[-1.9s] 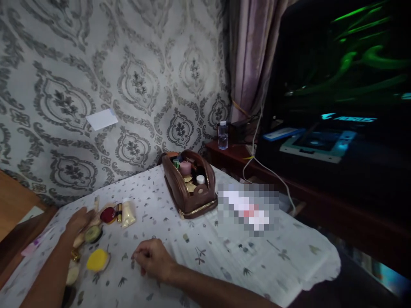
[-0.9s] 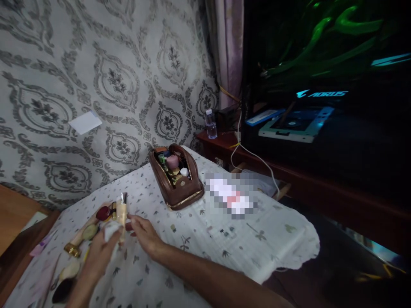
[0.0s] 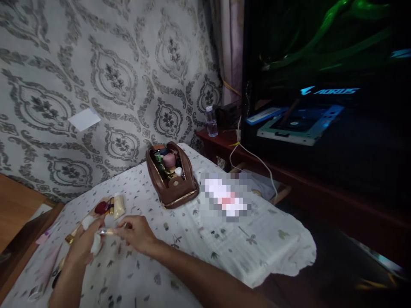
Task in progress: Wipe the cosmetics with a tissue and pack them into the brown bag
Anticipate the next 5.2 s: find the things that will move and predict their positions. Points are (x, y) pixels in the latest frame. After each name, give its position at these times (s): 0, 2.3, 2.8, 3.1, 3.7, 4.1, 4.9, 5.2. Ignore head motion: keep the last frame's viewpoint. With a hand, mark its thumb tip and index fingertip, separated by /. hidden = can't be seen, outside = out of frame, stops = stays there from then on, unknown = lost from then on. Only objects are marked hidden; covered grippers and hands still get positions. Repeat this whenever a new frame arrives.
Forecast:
white tissue: (96, 242) hidden hidden (84, 266) (112, 247) (115, 233) hidden hidden
slim beige tube with silver cap: (110, 231) (137, 239) (137, 242) (134, 226) (132, 220) (130, 215) stops
pink tube with silver cap: (45, 272) hidden hidden (102, 243) (126, 232) (132, 239) (116, 245) (139, 234)
right hand: (111, 232)/(114, 232) (129, 233)/(127, 218) (125, 232)/(127, 226) (119, 250)/(122, 242) (131, 225)/(132, 208) (140, 237)/(138, 224) (147, 235)/(148, 225) (146, 236)/(148, 224)

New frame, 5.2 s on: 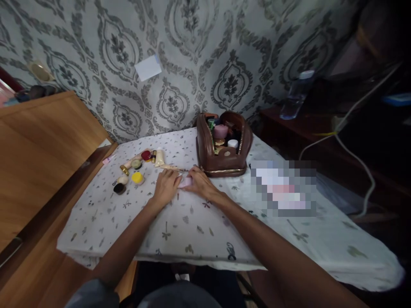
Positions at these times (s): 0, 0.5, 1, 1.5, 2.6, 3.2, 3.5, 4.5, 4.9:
white tissue: hidden (154, 184) (157, 184) (155, 182) (150, 182) (153, 186) (158, 189) (155, 190) (146, 188)
pink tube with silver cap: (183, 182) (175, 183) (173, 183) (164, 182) (155, 178) (158, 180) (165, 190) (165, 190) (160, 190)
left hand: (180, 177)/(179, 178) (154, 179)/(156, 185) (160, 186)/(156, 187) (158, 186)/(155, 182) (152, 181)/(158, 178) (157, 192)/(158, 179) (159, 194)/(162, 183) (156, 187)/(160, 184) (147, 187)/(149, 187)
right hand: (183, 188)/(186, 180) (184, 187)/(185, 180) (179, 188)/(178, 181) (163, 187)/(165, 182) (150, 180)/(154, 172) (160, 178)/(164, 176) (172, 192)/(174, 187) stops

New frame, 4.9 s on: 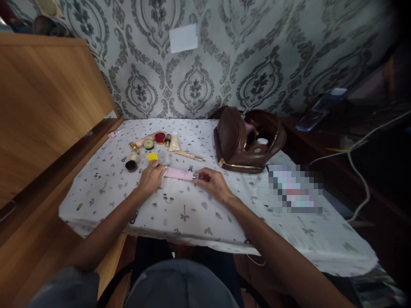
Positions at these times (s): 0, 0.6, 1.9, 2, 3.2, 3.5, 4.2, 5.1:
white tissue: (164, 169) (192, 180) (168, 169) (184, 173) (165, 166) (178, 166) (171, 161) (200, 169)
pink tube with silver cap: (180, 174) (171, 173) (182, 173) (188, 174) (182, 170) (186, 169) (185, 170) (200, 174)
left hand: (165, 169)/(166, 169) (192, 178)/(193, 175) (168, 169)/(170, 170) (183, 175)/(185, 173) (165, 161)/(166, 163) (179, 160)/(180, 163) (170, 152)/(171, 159) (198, 158)/(198, 166)
right hand: (193, 180)/(194, 174) (197, 181)/(196, 178) (195, 181)/(193, 175) (195, 180)/(194, 177) (197, 176)/(196, 174) (196, 173)/(194, 173) (196, 173)/(195, 176) (196, 164)/(197, 172)

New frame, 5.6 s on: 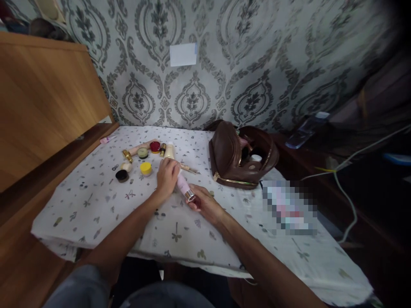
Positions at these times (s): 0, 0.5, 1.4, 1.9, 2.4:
white tissue: (178, 173) (167, 170) (180, 179) (190, 185) (179, 174)
pink tube with silver cap: (184, 185) (178, 184) (179, 180) (191, 169) (186, 183)
left hand: (178, 165)/(180, 168) (167, 158)/(166, 167) unknown
right hand: (188, 185)/(188, 194) (187, 188)/(184, 194) (186, 189)/(182, 189) (194, 180)/(192, 174) (190, 183)/(185, 184)

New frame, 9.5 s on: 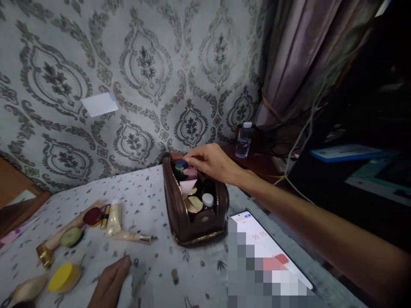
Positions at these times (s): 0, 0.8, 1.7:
slim beige tube with silver cap: (130, 236) (124, 241) (107, 282)
right hand: (186, 161)/(189, 169) (138, 249)/(139, 247) outside/(125, 302)

